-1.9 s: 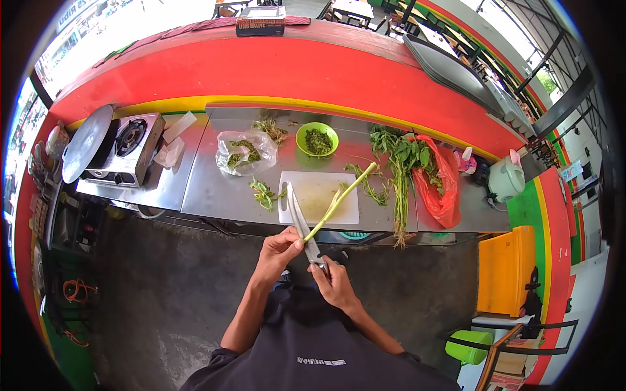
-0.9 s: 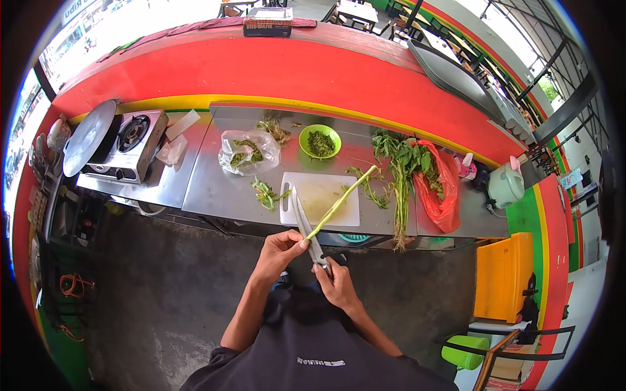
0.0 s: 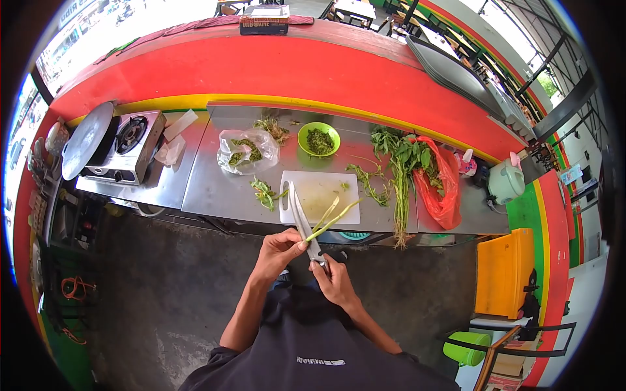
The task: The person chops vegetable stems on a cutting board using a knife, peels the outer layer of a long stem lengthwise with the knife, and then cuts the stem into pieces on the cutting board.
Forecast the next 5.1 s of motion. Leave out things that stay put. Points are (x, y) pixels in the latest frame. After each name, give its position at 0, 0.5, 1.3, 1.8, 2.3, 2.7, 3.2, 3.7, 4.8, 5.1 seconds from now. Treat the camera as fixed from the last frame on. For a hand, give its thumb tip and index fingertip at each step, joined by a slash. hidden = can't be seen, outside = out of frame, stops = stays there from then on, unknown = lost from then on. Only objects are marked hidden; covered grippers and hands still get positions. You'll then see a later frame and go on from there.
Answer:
long green vegetable stem: (330, 220) (320, 213) (305, 210) (320, 217) (316, 214) (323, 213) (323, 206) (325, 209) (309, 223) (297, 220)
left hand: (306, 244)/(309, 242) (301, 240)/(304, 233) (293, 237)/(296, 237) (302, 239)/(306, 239) (304, 241)/(308, 240) (311, 241)/(315, 239) (312, 233)/(316, 233) (315, 235)/(319, 232) (300, 253)/(304, 244) (291, 244)/(293, 234)
right hand: (313, 264)/(316, 267) (312, 263)/(313, 266) (307, 266)/(308, 271) (309, 263)/(309, 266) (312, 264)/(313, 269) (320, 261)/(320, 265) (322, 260)/(322, 266) (322, 258)/(322, 264) (306, 266)/(305, 273) (299, 270)/(298, 276)

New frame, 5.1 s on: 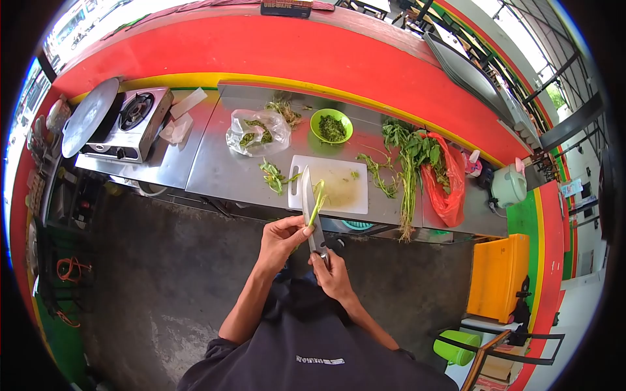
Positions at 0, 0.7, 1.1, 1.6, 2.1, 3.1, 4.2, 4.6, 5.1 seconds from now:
large kitchen knife: (313, 223) (313, 223) (321, 221) (321, 221) (313, 220) (317, 222) (337, 203) (359, 177) (373, 150)
long green vegetable stem: (316, 205) (313, 198) (324, 200) (329, 207) (316, 211) (320, 197) (352, 178) (371, 155) (384, 130)
left hand: (308, 230)/(310, 220) (306, 225)/(305, 209) (313, 227)/(311, 208) (312, 229)/(314, 212) (308, 230)/(309, 214) (310, 221)/(306, 208) (336, 200)/(334, 188) (359, 173)/(353, 165) (378, 142)/(370, 135)
right hand: (313, 257)/(311, 263) (316, 257)/(314, 265) (325, 254)/(323, 263) (330, 253)/(329, 264) (322, 256)/(321, 266) (322, 256)/(320, 267) (341, 235)/(338, 245) (365, 204)/(362, 215) (383, 175)/(379, 182)

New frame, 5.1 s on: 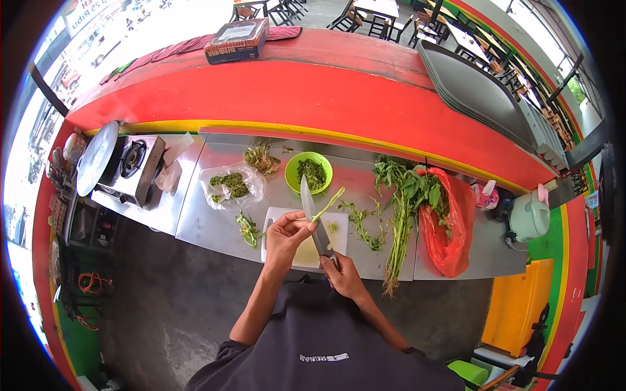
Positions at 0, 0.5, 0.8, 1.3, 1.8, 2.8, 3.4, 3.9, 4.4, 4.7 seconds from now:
large kitchen knife: (317, 228) (326, 214) (333, 213) (331, 212) (334, 213) (332, 224) (332, 224) (335, 227) (327, 243) (337, 248)
long green vegetable stem: (326, 207) (332, 201) (334, 203) (341, 206) (337, 211) (339, 215) (347, 224) (342, 226) (296, 206) (243, 175)
left hand: (312, 226)/(307, 214) (325, 210)/(318, 200) (330, 210)/(324, 198) (333, 210)/(328, 198) (331, 218)/(332, 218) (332, 220)/(338, 224) (336, 230)/(340, 230) (322, 228)/(327, 232) (278, 203)/(280, 203) (208, 167)/(209, 167)
right hand: (323, 260)/(322, 264) (336, 246)/(336, 254) (345, 242)/(345, 252) (343, 244)/(342, 252) (344, 244)/(344, 253) (342, 253)/(344, 261) (342, 255)/(344, 263) (346, 256)/(346, 263) (344, 264)/(347, 269) (345, 269)/(351, 270)

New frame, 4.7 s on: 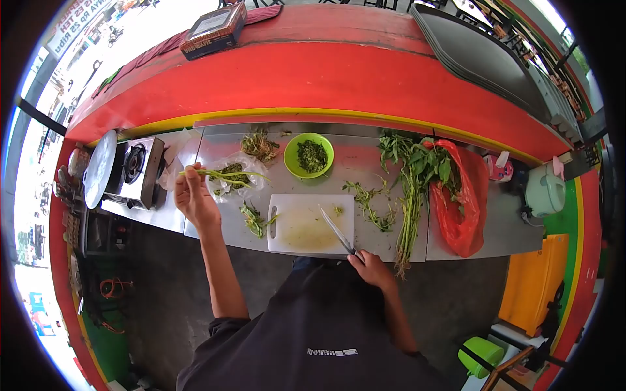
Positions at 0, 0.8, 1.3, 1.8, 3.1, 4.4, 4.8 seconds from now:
large kitchen knife: (340, 235) (336, 232) (330, 237) (307, 226) (323, 238) (322, 230) (321, 229)
long green vegetable stem: (227, 175) (272, 206) (268, 207) (210, 194) (269, 215) stops
left hand: (189, 173)/(191, 171) (301, 232)/(301, 229) (297, 228)/(299, 226) (166, 172)/(172, 169) (311, 225)/(312, 224) stops
right hand: (350, 257)/(357, 257) (333, 249)/(340, 254) (324, 255)/(331, 259) (306, 247)/(314, 248) (320, 258)/(327, 257) (319, 249)/(325, 252) (318, 249)/(325, 254)

